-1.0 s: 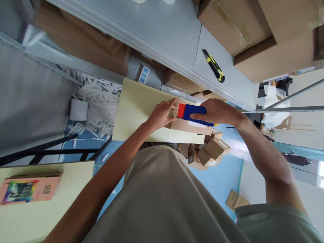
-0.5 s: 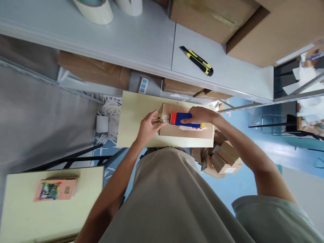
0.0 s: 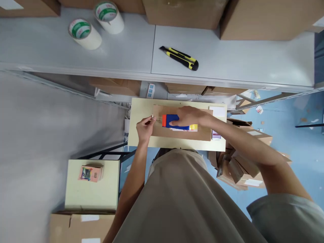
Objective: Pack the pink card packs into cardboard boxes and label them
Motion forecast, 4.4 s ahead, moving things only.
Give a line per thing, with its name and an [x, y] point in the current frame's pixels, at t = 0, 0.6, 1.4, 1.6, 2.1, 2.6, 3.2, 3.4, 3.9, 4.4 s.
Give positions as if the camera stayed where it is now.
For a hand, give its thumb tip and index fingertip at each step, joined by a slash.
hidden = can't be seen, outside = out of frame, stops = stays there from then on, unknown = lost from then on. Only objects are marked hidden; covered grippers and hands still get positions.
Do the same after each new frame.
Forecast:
blue and orange tape dispenser: [176, 122] [242, 129] [226, 127] [225, 125] [251, 67] [237, 56] [236, 60] stops
brown cardboard box with white labels: [180, 128] [180, 128] [180, 128] [180, 128] [180, 128] [180, 128] [184, 120] [184, 124] [179, 133] [176, 128]
left hand: [155, 117]/[154, 116] [156, 118]/[154, 117] [157, 120]/[156, 119] [157, 118]/[156, 118] [250, 96]/[266, 77] [212, 102]/[211, 87] [169, 117]/[158, 120] [162, 120]/[156, 128] [149, 140]/[152, 133] [149, 147]/[151, 142]
right hand: [171, 125]/[180, 124] [239, 132]/[252, 135] [223, 131]/[227, 131] [225, 129]/[229, 128] [252, 83]/[251, 78] [242, 68]/[248, 49] [202, 120]/[212, 116] [208, 123]/[211, 118] [206, 141]/[210, 137] [194, 150]/[195, 147]

